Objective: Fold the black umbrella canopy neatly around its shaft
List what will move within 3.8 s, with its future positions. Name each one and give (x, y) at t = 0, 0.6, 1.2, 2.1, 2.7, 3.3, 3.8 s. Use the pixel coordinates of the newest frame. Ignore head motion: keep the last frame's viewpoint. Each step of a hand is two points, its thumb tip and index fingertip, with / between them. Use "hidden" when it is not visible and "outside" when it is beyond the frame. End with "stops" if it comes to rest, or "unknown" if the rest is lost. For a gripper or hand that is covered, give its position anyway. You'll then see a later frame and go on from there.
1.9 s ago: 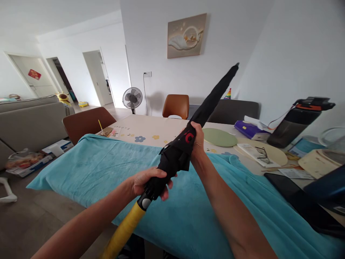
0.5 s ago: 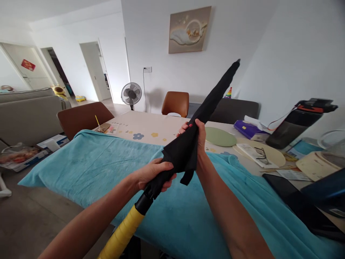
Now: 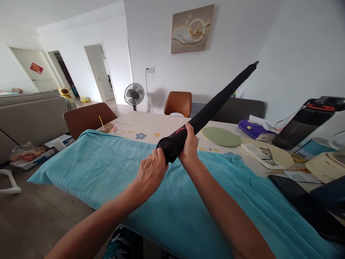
black umbrella with yellow handle: (186, 133) (178, 141) (176, 142) (170, 145) (169, 146) stops
left hand: (164, 161)/(162, 157) (170, 156)/(168, 157) (175, 161)/(172, 163) (161, 142)/(163, 146) (164, 145)/(165, 147) (166, 147)/(164, 149) (167, 147)/(173, 153)
right hand: (188, 123)/(185, 129) (180, 128)/(179, 132) unknown

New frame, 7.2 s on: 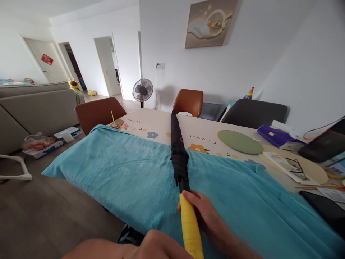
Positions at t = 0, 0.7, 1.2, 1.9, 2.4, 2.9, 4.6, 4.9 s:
black umbrella with yellow handle: (179, 155) (185, 153) (184, 147) (168, 132) (166, 138) (157, 125) hidden (171, 143)
right hand: (186, 189)/(183, 200) (202, 183)/(191, 187) (207, 188)/(198, 186) (173, 150)/(157, 153) (159, 166)/(149, 180) (196, 198)/(188, 203) (198, 203)/(192, 205) (197, 205)/(192, 206)

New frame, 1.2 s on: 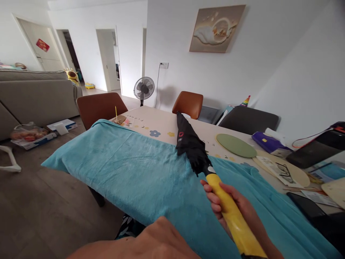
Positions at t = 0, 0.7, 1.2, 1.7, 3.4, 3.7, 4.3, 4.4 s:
black umbrella with yellow handle: (193, 147) (185, 131) (180, 136) (170, 124) hidden (180, 142) (177, 144) (178, 144)
right hand: (214, 185)/(205, 183) (188, 148)/(173, 150) (173, 162)/(163, 175) (204, 194)/(195, 198) (204, 198)/(198, 201) (203, 201)/(197, 201) (205, 190)/(198, 192) (208, 188)/(201, 189)

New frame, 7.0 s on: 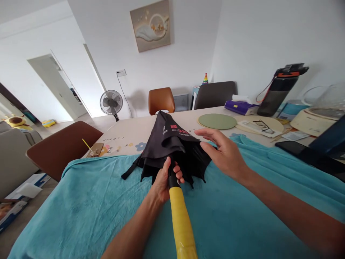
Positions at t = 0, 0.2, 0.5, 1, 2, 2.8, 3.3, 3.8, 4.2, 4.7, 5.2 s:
left hand: (170, 157)/(177, 163) (171, 157)/(178, 163) (173, 158)/(178, 163) (170, 156)/(176, 162) (176, 164)/(175, 170) (169, 157)/(171, 160) (168, 154)/(173, 161) (174, 158)/(173, 166) (175, 163)/(174, 170) (177, 173)/(173, 175) (177, 175)/(173, 177)
right hand: (204, 142)/(197, 132) (199, 143)/(189, 132) (188, 144)/(170, 142) (185, 147)/(173, 142) (183, 149)/(171, 147) (184, 141)/(169, 133) (180, 148)/(169, 145) (175, 159)/(166, 154) (176, 160)/(177, 161) (175, 165)/(174, 167) (176, 166)/(175, 168)

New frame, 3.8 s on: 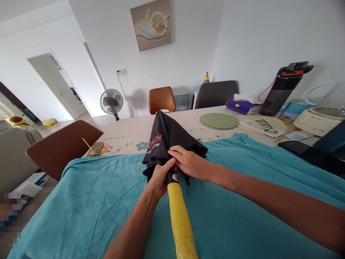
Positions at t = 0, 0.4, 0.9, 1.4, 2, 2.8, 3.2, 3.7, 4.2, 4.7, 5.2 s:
left hand: (175, 158)/(174, 166) (176, 163)/(175, 170) (178, 172)/(175, 175) (179, 175)/(175, 177) (165, 158)/(168, 156) (166, 161)/(171, 161) (172, 162)/(172, 164) (176, 172)/(171, 173) (163, 160)/(163, 160) (170, 162)/(169, 160) (172, 162)/(170, 163)
right hand: (176, 159)/(167, 153) (178, 160)/(178, 161) (177, 165)/(175, 167) (178, 166)/(176, 168) (201, 148)/(193, 137) (174, 157)/(165, 154) (175, 162)/(164, 153) (178, 171)/(165, 166) (196, 149)/(185, 134) (188, 147)/(176, 138) (179, 154)/(169, 150)

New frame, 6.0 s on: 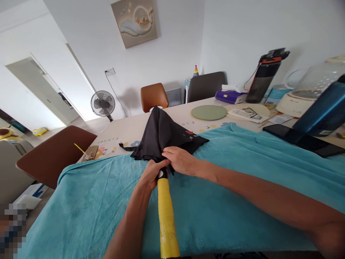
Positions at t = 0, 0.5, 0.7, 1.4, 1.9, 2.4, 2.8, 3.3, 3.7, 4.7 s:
black umbrella with yellow handle: (160, 144) (146, 138) (153, 141) (155, 142) (157, 142) (157, 143) (157, 142) (146, 139) (150, 140) (155, 143)
left hand: (170, 160)/(166, 164) (144, 152)/(142, 149) (156, 155)/(155, 154) (157, 151)/(159, 153) (165, 155)/(163, 157) (163, 158)/(161, 160) (163, 157)/(159, 160) (141, 153)/(141, 153) (150, 154)/(148, 157) (167, 158)/(167, 159)
right hand: (169, 159)/(162, 158) (187, 135)/(175, 132) (180, 137)/(170, 133) (166, 147)/(157, 146) (163, 152)/(158, 151) unknown

